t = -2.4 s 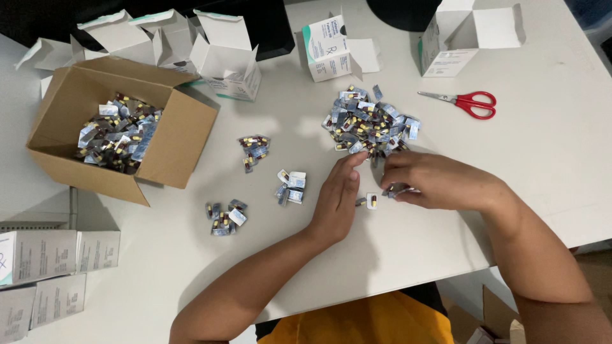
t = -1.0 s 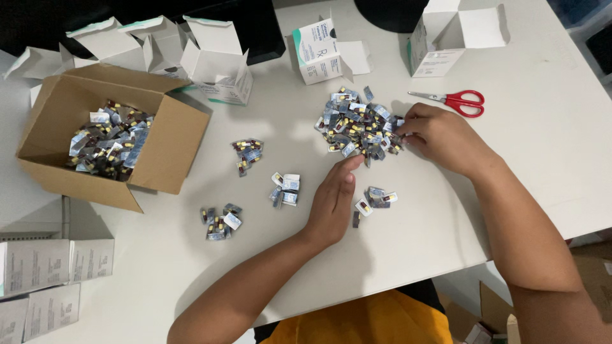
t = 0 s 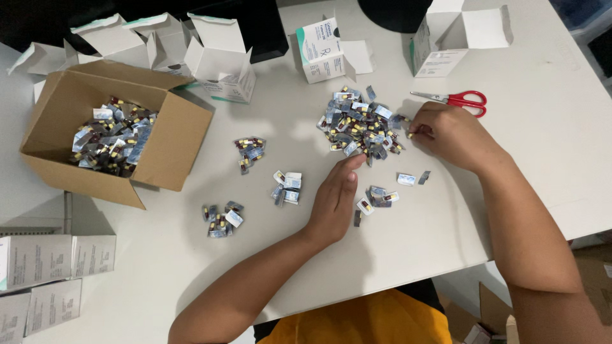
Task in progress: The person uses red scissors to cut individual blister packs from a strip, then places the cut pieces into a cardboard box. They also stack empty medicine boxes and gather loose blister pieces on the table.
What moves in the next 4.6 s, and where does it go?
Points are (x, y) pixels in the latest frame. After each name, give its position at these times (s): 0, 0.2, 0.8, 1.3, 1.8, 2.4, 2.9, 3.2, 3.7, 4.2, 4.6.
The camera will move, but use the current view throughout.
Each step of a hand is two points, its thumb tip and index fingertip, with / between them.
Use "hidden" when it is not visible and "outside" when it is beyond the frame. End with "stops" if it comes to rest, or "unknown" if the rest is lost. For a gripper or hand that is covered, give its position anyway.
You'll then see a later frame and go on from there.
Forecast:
small bunch of cut blister pieces: (376, 202) (376, 202) (378, 199) (383, 197) (384, 197) (391, 196) (398, 196) (396, 202) (394, 214) hidden hidden
left hand: (353, 174)/(364, 159) (353, 174)/(364, 159) (367, 217)/(367, 188) (368, 210)/(363, 198) (381, 203)/(384, 191) (409, 202)/(416, 173) (400, 199)/(404, 180) (418, 195)/(426, 173) (403, 226)/(399, 210) (364, 238)/(362, 229) (319, 260)/(307, 255)
right hand: (415, 138)/(414, 130) (424, 149)/(426, 140) (418, 151)/(414, 144) (417, 152)/(414, 145) (415, 151)/(411, 146) (420, 148)/(420, 140) (425, 147)/(424, 140) (426, 146)/(424, 138) (425, 146)/(424, 137) (416, 153)/(414, 145) (412, 154)/(408, 145)

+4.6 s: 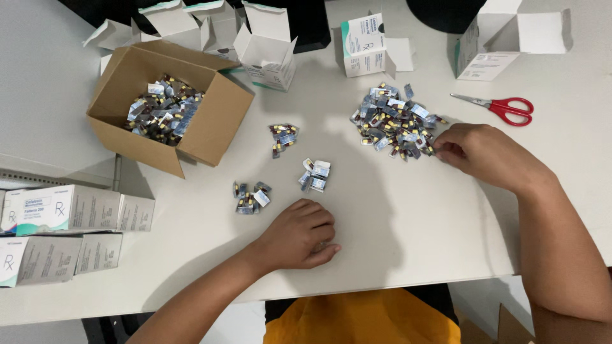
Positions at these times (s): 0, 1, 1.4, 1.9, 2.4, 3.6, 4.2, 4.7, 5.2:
left hand: (334, 248)/(323, 241) (270, 183)/(307, 212) (281, 218)/(308, 211) (352, 173)/(361, 170) (362, 168)/(372, 160) (368, 175)/(376, 167) stops
right hand: (441, 156)/(438, 147) (442, 155)/(441, 147) (442, 155)/(438, 146) (421, 158)/(416, 148) (427, 161)/(422, 154) (423, 169)/(422, 164) (434, 164)/(428, 153) (433, 158)/(435, 151) (443, 148)/(438, 139)

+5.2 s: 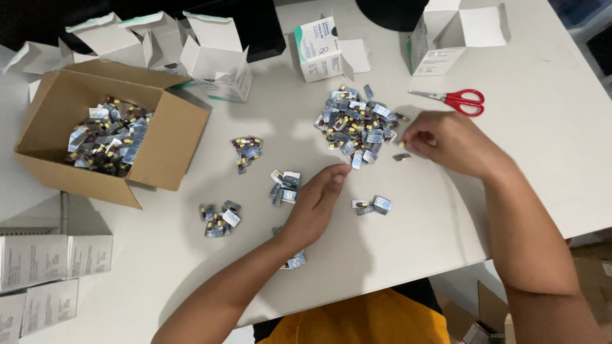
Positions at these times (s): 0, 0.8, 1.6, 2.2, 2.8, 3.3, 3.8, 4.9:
silver-blue blister piece: hidden (369, 156) (393, 173) (404, 176) (405, 179) (406, 181) (401, 188) hidden
right hand: (411, 145)/(405, 136) (379, 160)/(369, 148) (397, 175)/(387, 167) (403, 188)/(388, 173) (398, 187)/(387, 181) (403, 180)/(386, 172) (394, 188)/(382, 182) (390, 177)/(379, 166)

